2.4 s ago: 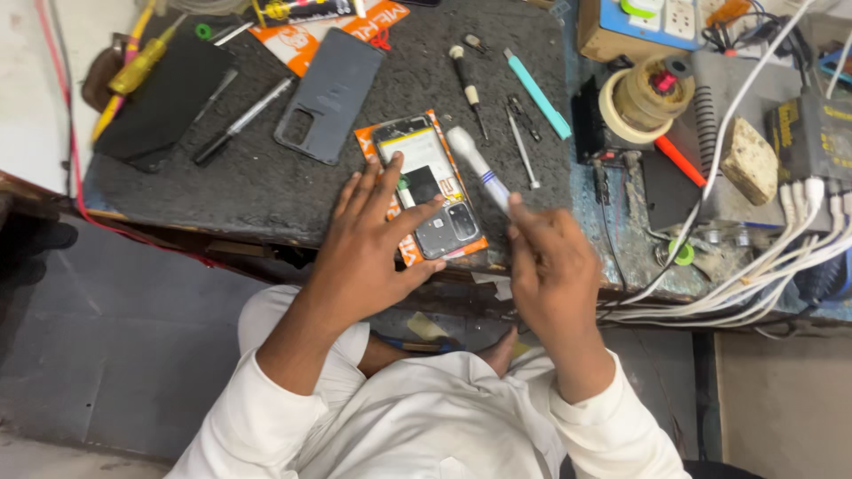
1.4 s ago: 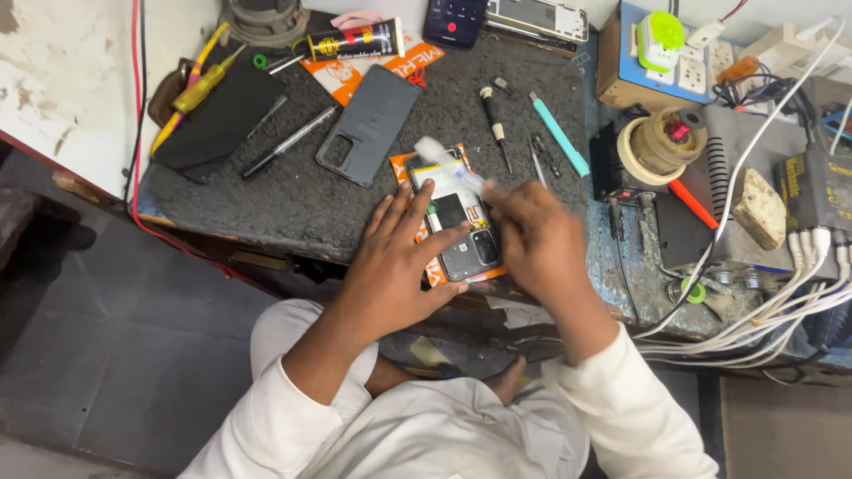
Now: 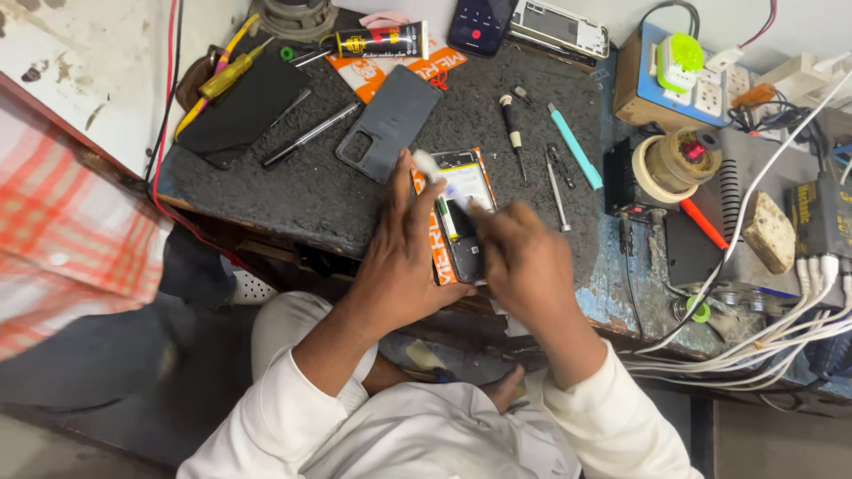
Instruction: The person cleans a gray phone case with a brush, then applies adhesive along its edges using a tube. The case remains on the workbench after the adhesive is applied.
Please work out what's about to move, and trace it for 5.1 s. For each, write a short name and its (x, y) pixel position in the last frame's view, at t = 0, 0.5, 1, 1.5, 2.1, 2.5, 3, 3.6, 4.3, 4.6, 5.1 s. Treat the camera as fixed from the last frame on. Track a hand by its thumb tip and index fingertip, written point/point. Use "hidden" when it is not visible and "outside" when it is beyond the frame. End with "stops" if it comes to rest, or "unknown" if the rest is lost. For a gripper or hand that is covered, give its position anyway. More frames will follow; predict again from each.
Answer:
white and blue toothbrush: (450, 194) (486, 263) (500, 288) (610, 154) (597, 152) stops
gray phone back cover: (390, 124) (390, 124) (390, 124) (390, 124) (390, 124) (390, 124) (390, 124) (386, 135) (457, 303) (504, 355) (516, 366)
opened phone with exposed battery: (466, 217) (466, 214) (461, 208) (461, 211) (461, 212) (453, 204) stops
left hand: (475, 290)/(434, 177) (470, 291)/(424, 167) (468, 289)/(445, 176) (468, 289)/(444, 179) (466, 295)/(440, 183) (404, 195)/(392, 172) (350, 157)/(338, 165) (385, 180)/(329, 137) (392, 357)/(354, 293) (432, 403)/(396, 336) (444, 414)/(402, 319)
right hand: (492, 237)/(475, 208) (539, 303)/(512, 274) (568, 344)/(542, 305) (612, 203)/(626, 172) (556, 225)/(560, 212) (557, 229)/(564, 220) (596, 236)/(592, 221) (593, 241)/(584, 228) (575, 293)/(574, 278) (577, 381)/(605, 307) (592, 400)/(608, 327)

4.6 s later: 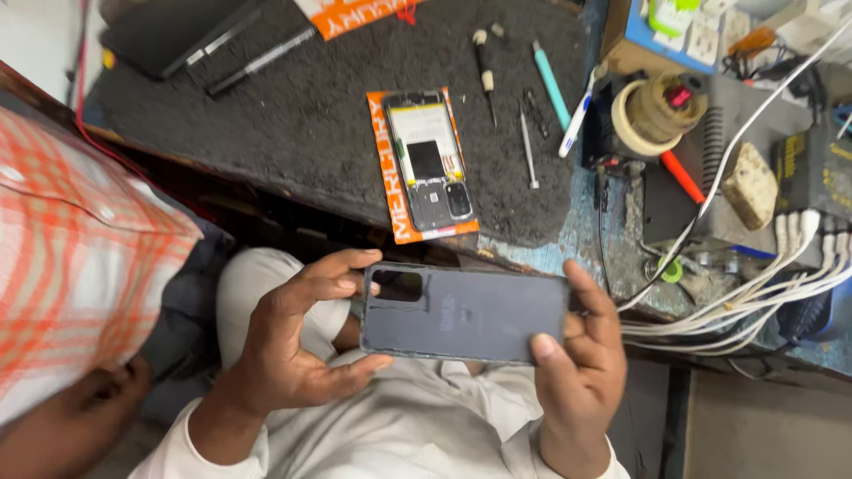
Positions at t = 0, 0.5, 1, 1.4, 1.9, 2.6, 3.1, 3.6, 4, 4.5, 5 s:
gray phone back cover: (465, 314) (475, 327) (568, 271) (555, 274) (500, 187) (504, 201) (504, 201) (504, 201) (505, 197) (489, 198) (492, 201)
opened phone with exposed battery: (427, 158) (427, 158) (427, 158) (416, 104) (409, 94) stops
orange Mercury card: (422, 165) (422, 165) (422, 165) (409, 107) (402, 97) stops
black and cream screwdriver: (485, 76) (485, 76) (485, 76) (485, 76) (485, 76) (485, 76) (485, 76) (581, 92) (592, 224) (567, 241) (564, 234)
left hand: (385, 361)/(342, 285) (396, 371)/(353, 270) (450, 254)/(420, 181) (386, 162)/(363, 101) (373, 139)/(364, 124) (374, 142)/(366, 131) (373, 151)/(365, 140) (388, 174)/(381, 151) (505, 212)/(492, 174) stops
right hand: (540, 342)/(574, 270) (555, 363)/(577, 291) (608, 334)/(634, 315) (585, 331)/(615, 310) (509, 217)/(526, 189) (570, 130)/(583, 128) (522, 82)/(534, 75) (565, 97)/(585, 98) (568, 219)/(582, 214) (541, 238)/(559, 237) (534, 230)/(555, 230)

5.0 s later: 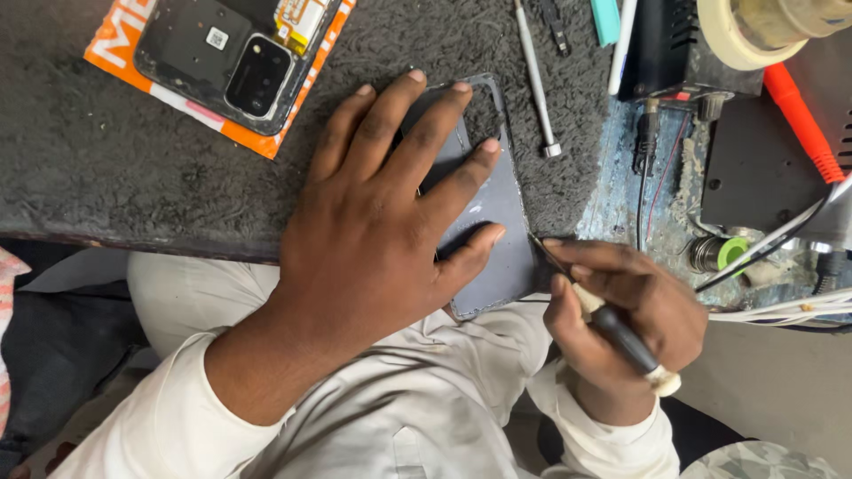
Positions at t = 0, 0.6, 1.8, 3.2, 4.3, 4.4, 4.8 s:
gray phone back cover: (479, 200) (476, 204) (476, 224) (492, 236) (503, 248) (499, 242) (505, 248)
black and cream screwdriver: (602, 314) (592, 281) (589, 263) (608, 243) (622, 213) (628, 234) (643, 222)
left hand: (492, 232)/(486, 151) (492, 238)/(486, 156) (492, 258)/(494, 171) (504, 267)/(508, 175) (510, 276)/(521, 181) stops
right hand: (550, 258)/(588, 269) (547, 242)/(573, 262) (543, 226)/(572, 228) (554, 193)/(576, 194) (570, 179)/(591, 183) (573, 187)/(600, 197) (579, 178)/(597, 189)

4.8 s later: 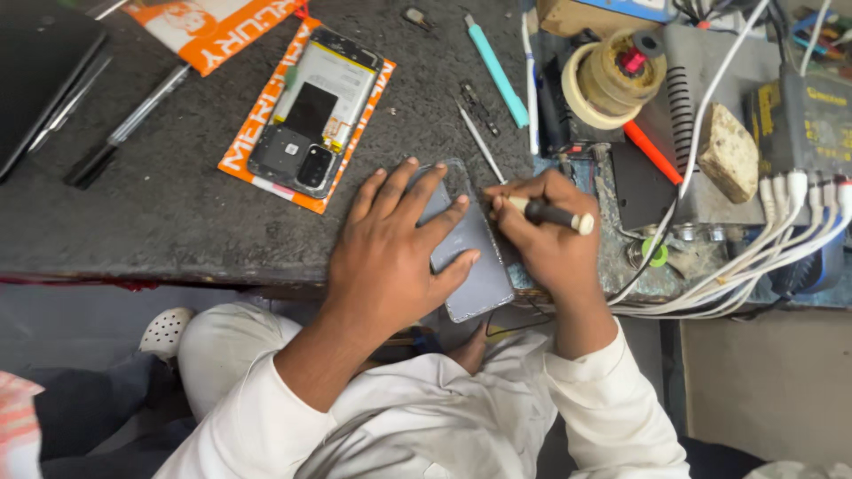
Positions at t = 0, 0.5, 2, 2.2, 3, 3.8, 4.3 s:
gray phone back cover: (462, 242) (463, 249) (499, 364) (502, 379) (514, 374) (501, 379) (495, 380)
black and cream screwdriver: (535, 210) (543, 205) (588, 396) (594, 404) (563, 412) (529, 435) (516, 436)
left hand: (470, 255)/(459, 199) (477, 269)/(459, 176) (441, 372)/(401, 384) (443, 387)/(404, 400) (469, 423)/(445, 364) (437, 401)/(434, 377) (426, 391)/(427, 369)
right hand: (498, 201)/(509, 204) (509, 193)/(513, 194) (541, 408)/(518, 382) (552, 408)/(531, 386) (503, 399)/(510, 366) (476, 406)/(481, 397) (473, 407)/(474, 393)

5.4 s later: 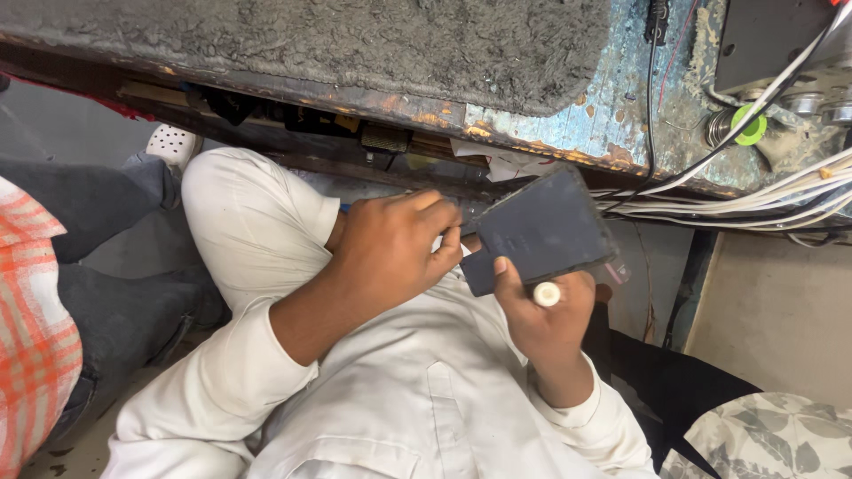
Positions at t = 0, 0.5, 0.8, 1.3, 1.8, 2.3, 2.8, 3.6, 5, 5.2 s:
gray phone back cover: (532, 234) (511, 242) (529, 243) (542, 236) (523, 248) (509, 247) (512, 247) (529, 250) outside outside
black and cream screwdriver: (546, 294) (512, 297) (541, 300) (572, 283) (535, 310) (514, 308) (539, 292) (574, 282) (688, 185) (656, 98)
left hand: (456, 233)/(446, 228) (454, 246)/(439, 234) (405, 202)/(396, 199) (448, 222)/(445, 213) (458, 244)/(455, 231) (451, 254)/(451, 228) (435, 238)/(430, 229) (386, 208)/(374, 212) (504, 95)/outside (502, 56)/outside
right hand: (500, 263)/(508, 254) (483, 260)/(490, 244) (502, 262)/(510, 246) (512, 262)/(516, 264) (492, 271)/(500, 256) (481, 273)/(487, 260) (484, 271)/(486, 278) (512, 272)/(514, 262) (708, 160)/(652, 160) (619, 95)/(645, 71)

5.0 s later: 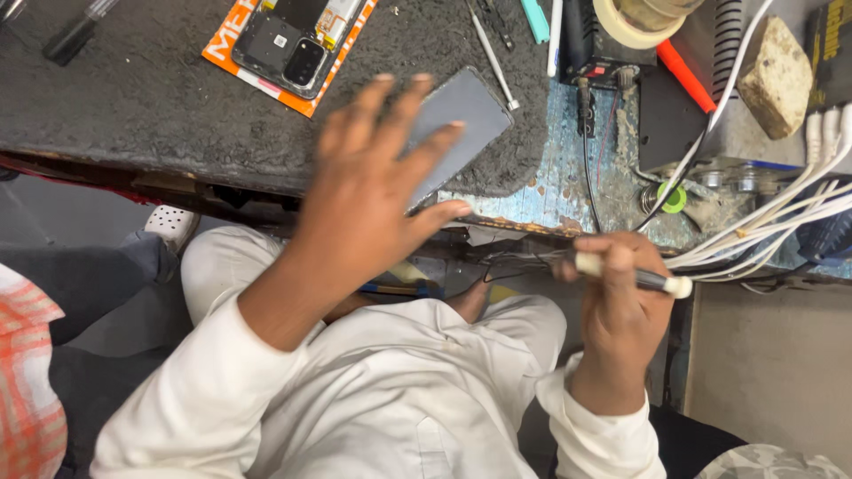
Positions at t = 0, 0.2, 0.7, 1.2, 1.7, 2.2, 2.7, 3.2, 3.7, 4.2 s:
gray phone back cover: (433, 144) (435, 130) (427, 123) (432, 120) (433, 127) stops
black and cream screwdriver: (615, 273) (583, 202) (541, 165) (557, 172) (545, 131) (552, 128) (544, 125) (545, 121) (539, 124) (532, 124)
left hand: (458, 210)/(451, 128) (456, 176)/(475, 132) (438, 164)/(463, 136) (443, 159)/(469, 134) (442, 170)/(468, 146) (443, 170)/(470, 139) (446, 174)/(471, 146) stops
right hand: (626, 255)/(587, 251) (554, 200)/(573, 181) (518, 157)/(536, 150) (522, 143)/(545, 149) (518, 127)/(540, 129) (518, 112)/(535, 115) (514, 112)/(536, 116) (519, 114)/(537, 116) (515, 112)/(535, 117) (503, 113)/(524, 113)

